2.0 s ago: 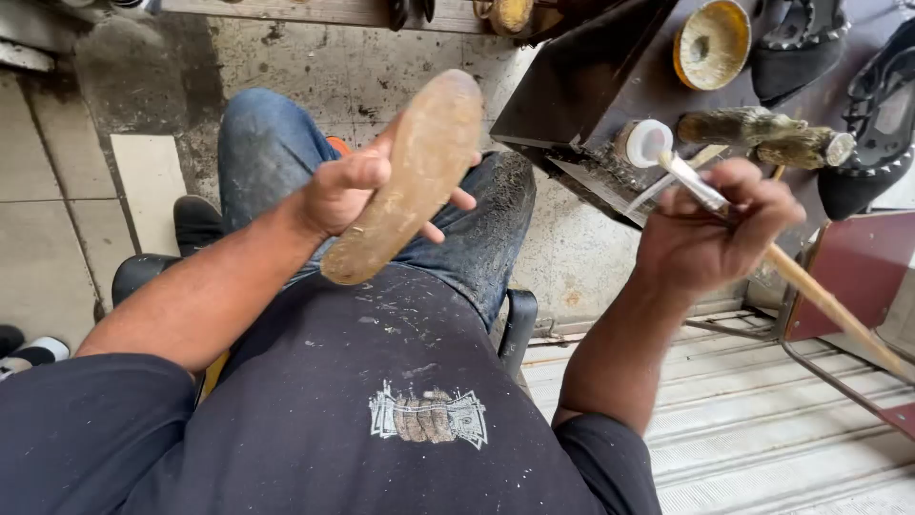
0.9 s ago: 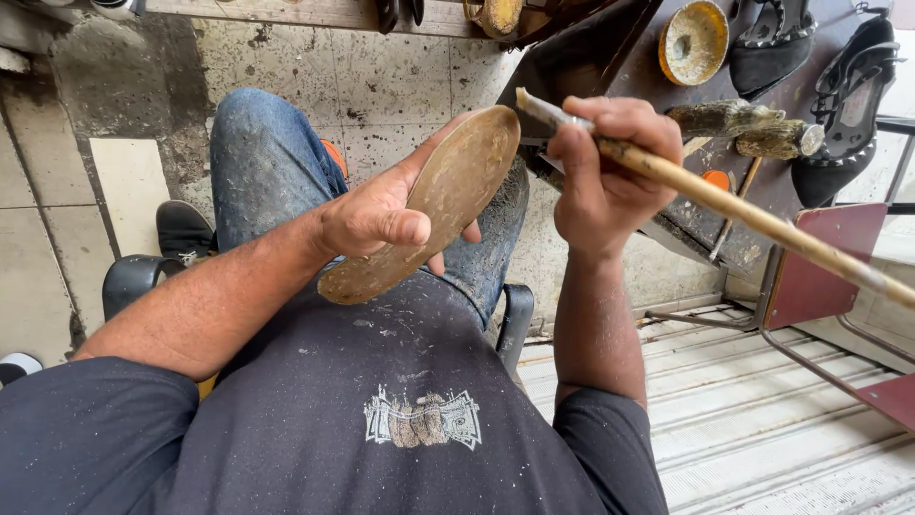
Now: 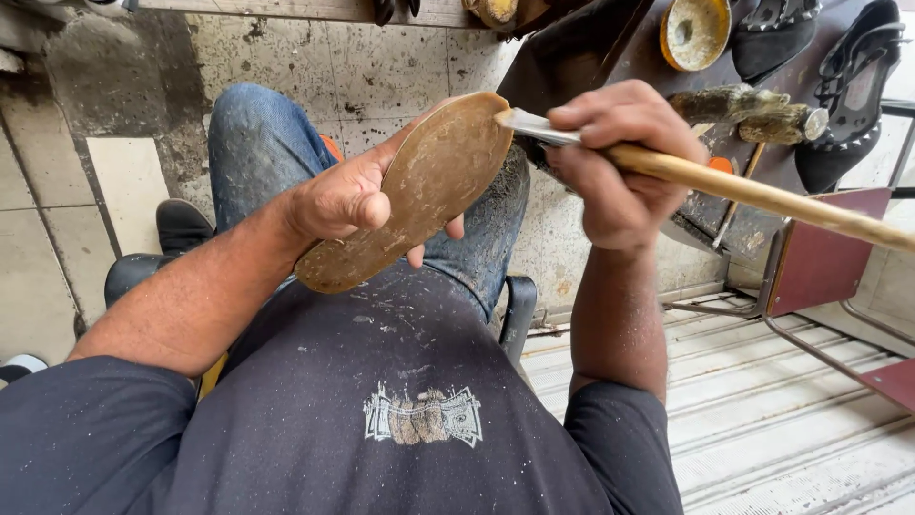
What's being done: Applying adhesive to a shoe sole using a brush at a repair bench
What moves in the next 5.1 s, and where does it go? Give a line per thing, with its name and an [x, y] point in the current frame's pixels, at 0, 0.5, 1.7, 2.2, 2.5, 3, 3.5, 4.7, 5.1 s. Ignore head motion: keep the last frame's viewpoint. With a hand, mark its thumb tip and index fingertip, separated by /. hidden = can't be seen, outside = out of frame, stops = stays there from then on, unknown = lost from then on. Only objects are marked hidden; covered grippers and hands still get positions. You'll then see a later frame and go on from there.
tan rubber shoe sole: [417, 195] [417, 196] [403, 182] [407, 196] [412, 201] [388, 192] [354, 181] [432, 185] [428, 198]
long wooden-handled brush: [708, 180] [711, 134] [686, 234] [690, 132] [659, 132] [835, 212] [759, 153] [676, 170] [656, 146]
left hand: [380, 212]/[465, 115] [381, 208]/[465, 107] [369, 179]/[454, 100] [364, 207]/[453, 123] [374, 191]/[458, 120] [356, 131]/[438, 136] [308, 117]/[395, 115] [397, 183]/[478, 123] [393, 183]/[481, 125]
right hand: [562, 150]/[581, 142] [565, 116]/[598, 115] [532, 159]/[540, 173] [541, 108]/[569, 111] [545, 87]/[576, 88] [715, 127]/[723, 128] [647, 120]/[659, 116] [514, 158]/[542, 141] [488, 156]/[515, 149]

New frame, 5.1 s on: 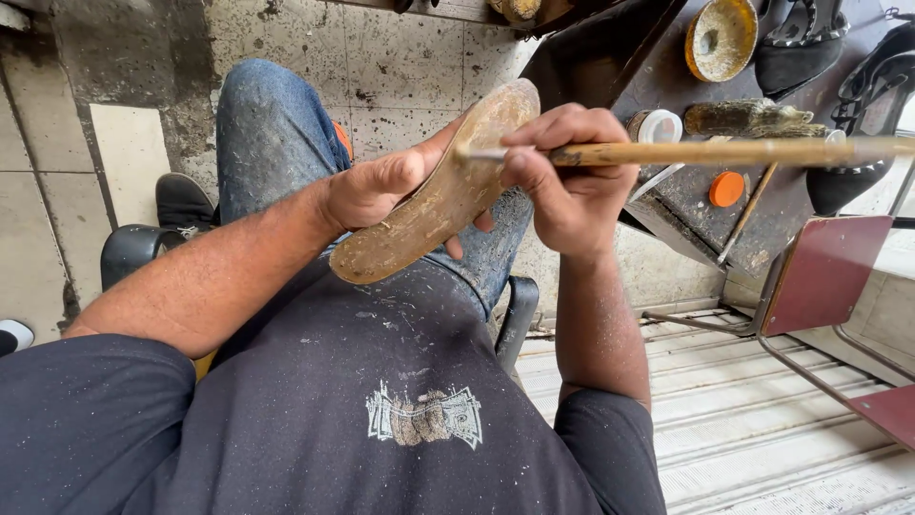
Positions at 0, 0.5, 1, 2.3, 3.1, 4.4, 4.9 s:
tan rubber shoe sole: [443, 190] [447, 183] [442, 185] [420, 174] [399, 145] [456, 168] [442, 157]
long wooden-handled brush: [686, 153] [704, 156] [687, 169] [839, 206] [803, 128] [717, 226] [690, 203]
left hand: [413, 172]/[501, 121] [388, 141]/[504, 119] [386, 129]/[497, 111] [396, 187]/[464, 151] [365, 127]/[429, 92] [434, 155]/[496, 108] [415, 132]/[487, 134]
right hand: [510, 152]/[539, 147] [558, 112]/[592, 117] [518, 137]/[546, 144] [718, 103]/[730, 114] [668, 118]/[686, 125] [570, 139]/[589, 150] [529, 179]/[544, 194]

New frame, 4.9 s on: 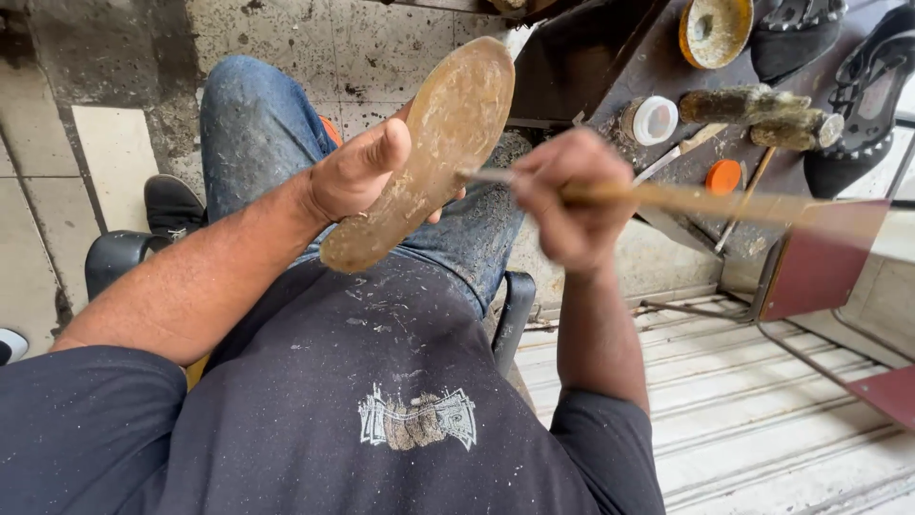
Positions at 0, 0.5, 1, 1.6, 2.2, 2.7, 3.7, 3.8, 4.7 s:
tan rubber shoe sole: [430, 157] [429, 158] [428, 178] [420, 154] [407, 192] [406, 192] [401, 146] [411, 141] [455, 151]
long wooden-handled brush: [686, 202] [727, 203] [730, 169] [709, 215] [816, 204] [759, 164] [746, 164] [738, 162] [677, 142]
left hand: [400, 134]/[476, 131] [390, 130]/[477, 131] [382, 143]/[474, 138] [374, 104]/[471, 138] [385, 145]/[445, 130] [360, 202]/[424, 149] [343, 167]/[433, 117] [346, 164]/[436, 109] [358, 143]/[484, 119]
right hand: [520, 179]/[536, 194] [600, 119]/[622, 130] [603, 94]/[630, 106] [580, 124]/[593, 138] [699, 94]/[712, 104] [667, 113]/[679, 113] [720, 138]/[722, 148] [696, 149]/[700, 143] [523, 164]/[553, 151]

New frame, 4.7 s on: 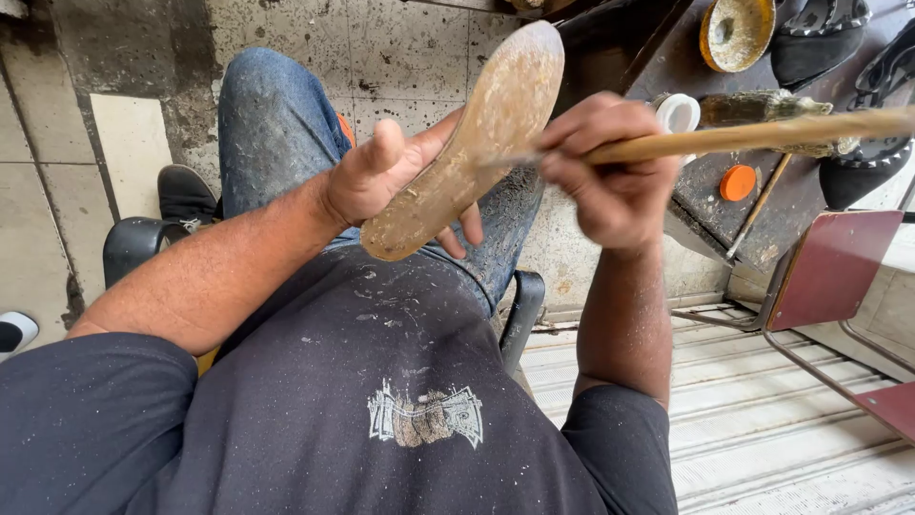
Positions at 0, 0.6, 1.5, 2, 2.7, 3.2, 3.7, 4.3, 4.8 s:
tan rubber shoe sole: [475, 146] [473, 142] [468, 154] [457, 144] [413, 117] [414, 131] [413, 138] [418, 137] [456, 125]
long wooden-handled brush: [701, 140] [730, 188] [722, 225] [757, 234] [786, 135] [772, 88] [827, 120] [817, 172] [744, 212]
left hand: [381, 135]/[502, 116] [353, 142]/[494, 127] [378, 156]/[490, 124] [371, 154]/[471, 118] [370, 155]/[425, 78] [371, 174]/[427, 98] [372, 179]/[426, 101] [366, 184]/[434, 102] [402, 172]/[485, 100]
right hand: [543, 160]/[574, 147] [600, 148]/[624, 166] [585, 137]/[606, 153] [621, 178]/[646, 191] [688, 104]/[700, 110] [694, 91]/[714, 94] [689, 91]/[705, 88] [748, 117]/[749, 123] [738, 169]/[687, 164]

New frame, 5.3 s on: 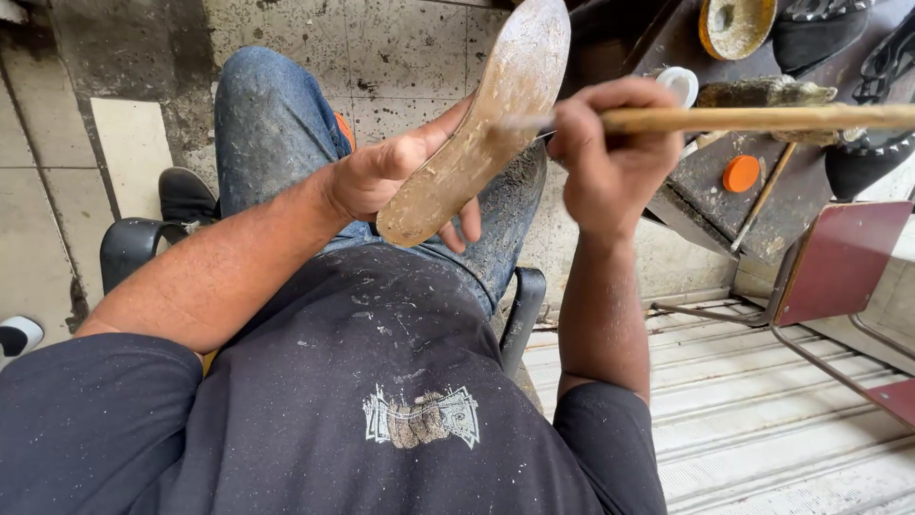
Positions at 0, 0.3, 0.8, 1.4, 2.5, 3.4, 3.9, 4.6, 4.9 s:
tan rubber shoe sole: [486, 126] [495, 138] [479, 130] [490, 175] [473, 225] [482, 221] [477, 223] stops
long wooden-handled brush: [708, 119] [723, 89] [714, 157] [716, 252] [659, 270] [654, 288] [614, 301] [614, 311] [675, 252]
left hand: [405, 160]/[506, 100] [400, 167]/[511, 123] [347, 143]/[499, 109] [409, 153]/[507, 149] [445, 189]/[493, 214] [461, 180]/[499, 219] [426, 181]/[493, 222] [425, 186]/[490, 213] [419, 191]/[479, 209]
right hand: [568, 98]/[589, 103] [600, 66]/[625, 79] [560, 134]/[589, 144] [574, 219]/[600, 226] [549, 219]/[558, 227] [550, 224]/[561, 236] [498, 228]/[510, 235] [507, 228]/[518, 237] [567, 180]/[577, 192]

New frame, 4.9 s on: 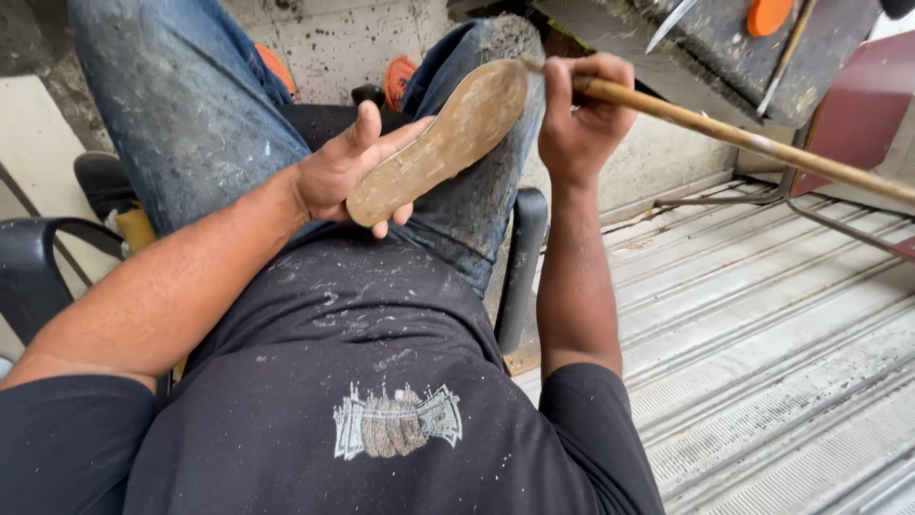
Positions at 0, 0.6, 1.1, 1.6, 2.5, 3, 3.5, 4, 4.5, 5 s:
tan rubber shoe sole: [443, 145] [448, 142] [446, 137] [450, 139] [441, 98] outside [328, 105] [355, 34] [409, 37] [402, 65]
long wooden-handled brush: [715, 130] [697, 178] [727, 62] [663, 130] outside outside outside outside outside [768, 81]
left hand: [363, 110]/[451, 126] [370, 101]/[447, 117] [367, 98]/[449, 114] [362, 87]/[457, 114] [390, 152]/[377, 71] outside [316, 18]/[394, 45] outside outside outside
right hand: [558, 60]/[575, 74] [546, 110]/[557, 119] [547, 53]/[567, 60] [504, 99]/[517, 113] outside outside outside outside outside outside/[511, 4]

